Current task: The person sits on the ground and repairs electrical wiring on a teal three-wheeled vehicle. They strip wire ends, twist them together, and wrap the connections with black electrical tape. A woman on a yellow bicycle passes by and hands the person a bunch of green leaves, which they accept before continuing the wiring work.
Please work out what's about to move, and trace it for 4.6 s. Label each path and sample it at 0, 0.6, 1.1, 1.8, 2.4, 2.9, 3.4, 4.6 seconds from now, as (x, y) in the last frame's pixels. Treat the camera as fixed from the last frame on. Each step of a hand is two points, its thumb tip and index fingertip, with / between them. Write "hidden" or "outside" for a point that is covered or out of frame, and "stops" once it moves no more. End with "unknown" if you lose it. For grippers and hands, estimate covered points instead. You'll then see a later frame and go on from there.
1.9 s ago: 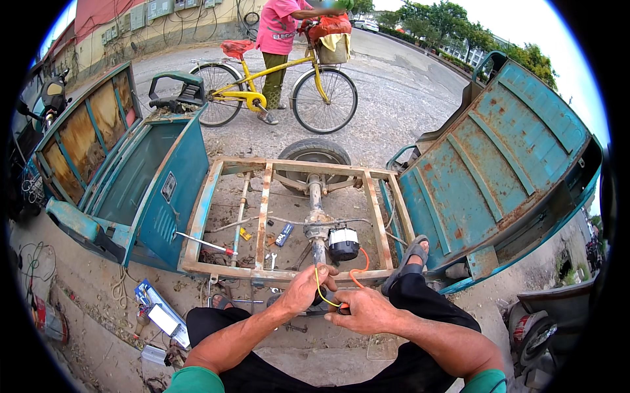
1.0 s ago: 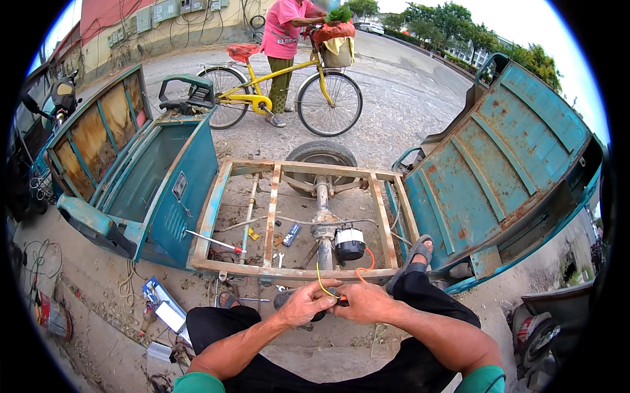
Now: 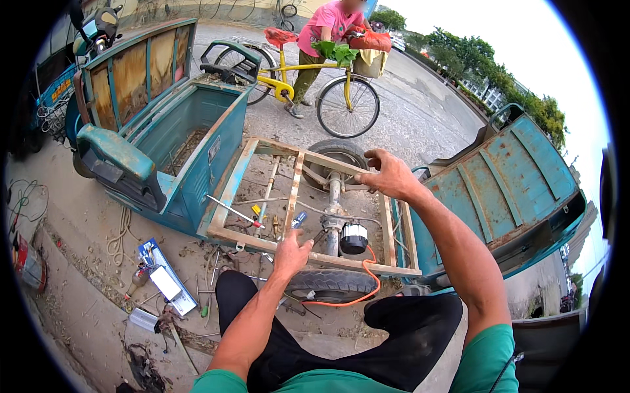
bunch of green leaves: (336, 52) (336, 52) (329, 60) (338, 58) (348, 78) (353, 77) (350, 68) hidden
black electrical tape roll: hidden hidden hidden (312, 250) (322, 256) (327, 259) (326, 256) (323, 252)
left hand: (311, 243)/(301, 238) (327, 264)/(321, 264) (320, 251)/(319, 255) (316, 239)/(317, 243) (326, 245)/(327, 248) (330, 247)/(331, 251) (329, 244)/(330, 248) (325, 240)/(326, 244)
right hand: (359, 179)/(370, 157) (335, 111)/(350, 85) (326, 82)/(336, 57) (349, 62)/(344, 64) (361, 89)/(354, 93) (366, 85)/(359, 90) (359, 75)/(354, 77) (365, 77)/(360, 88)

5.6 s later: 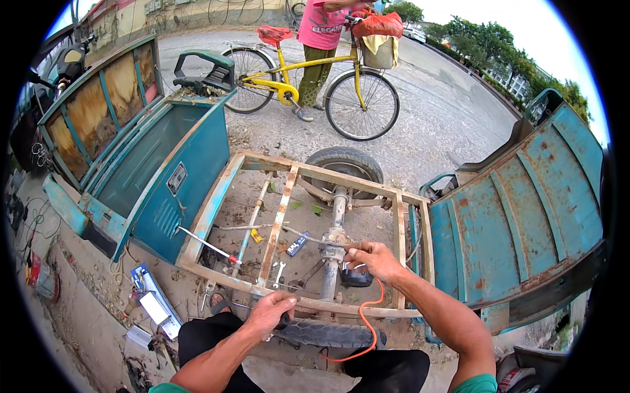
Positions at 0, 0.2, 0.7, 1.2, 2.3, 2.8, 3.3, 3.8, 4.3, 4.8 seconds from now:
orange motor cable with yellow wire: (373, 334) (364, 343) outside (356, 366) (354, 311) (339, 313) (337, 329) (339, 321) (353, 306) (347, 315)
black electrical tape roll: (282, 320) (292, 340) (268, 316) (269, 325) (262, 326) (273, 331) (278, 337) (280, 338) (280, 343) (288, 352)
left hand: (294, 301)/(299, 302) (302, 322)/(304, 325) (268, 296)/(272, 297) (273, 306)/(275, 309) (270, 307)/(273, 306) (285, 315)/(287, 313) (294, 323)/(294, 319) (296, 325)/(297, 322) (298, 327)/(300, 321) (305, 337)/(314, 328)
right hand: (353, 251)/(347, 251) (361, 338)/(355, 334) outside (352, 372)/(353, 358) (364, 322)/(371, 325) (348, 332)/(356, 326) (348, 349)/(359, 338) (351, 339)/(363, 333) (366, 318)/(368, 315) (360, 329)/(355, 317)

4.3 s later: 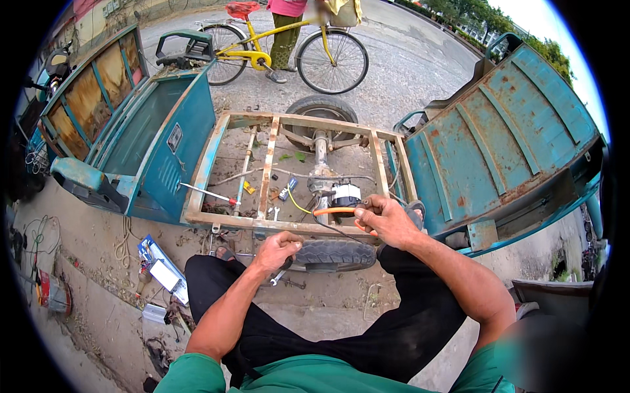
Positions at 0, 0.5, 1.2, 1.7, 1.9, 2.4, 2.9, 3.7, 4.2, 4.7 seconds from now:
orange motor cable with yellow wire: (345, 209) (341, 220) (341, 232) (335, 236) (335, 239) (334, 246) (356, 242) (354, 251) (359, 252) (357, 242)
black electrical tape roll: (286, 262) (295, 261) (299, 262) (299, 262) (300, 264) (305, 267) (296, 261) (287, 270) (299, 275) (321, 260)
left hand: (300, 242)/(301, 239) (307, 241)/(314, 236) (312, 243)/(318, 235) (311, 243)/(315, 241) (313, 246)/(317, 243) (317, 249)/(321, 248) (308, 243)/(311, 241) (302, 249)/(304, 248) (315, 258)/(319, 257) (341, 244)/(346, 248)
right hand: (357, 210)/(359, 212) (354, 222)/(348, 215) (353, 236)/(350, 226) (344, 239)/(343, 223) (349, 239)/(344, 225) (348, 249)/(341, 234) (366, 234)/(361, 219) unknown

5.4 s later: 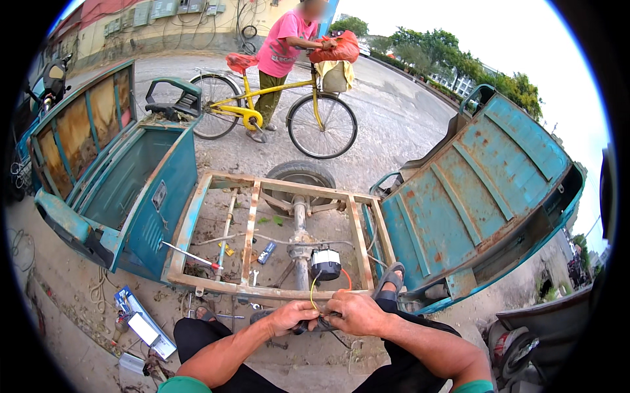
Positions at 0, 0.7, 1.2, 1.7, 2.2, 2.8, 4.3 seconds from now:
orange motor cable with yellow wire: (340, 313) (351, 335) (353, 334) (351, 333) (349, 333) (351, 335) (350, 340)
right hand: (327, 320)/(329, 311) (446, 275)/(453, 250) (583, 279)/(594, 266) unknown

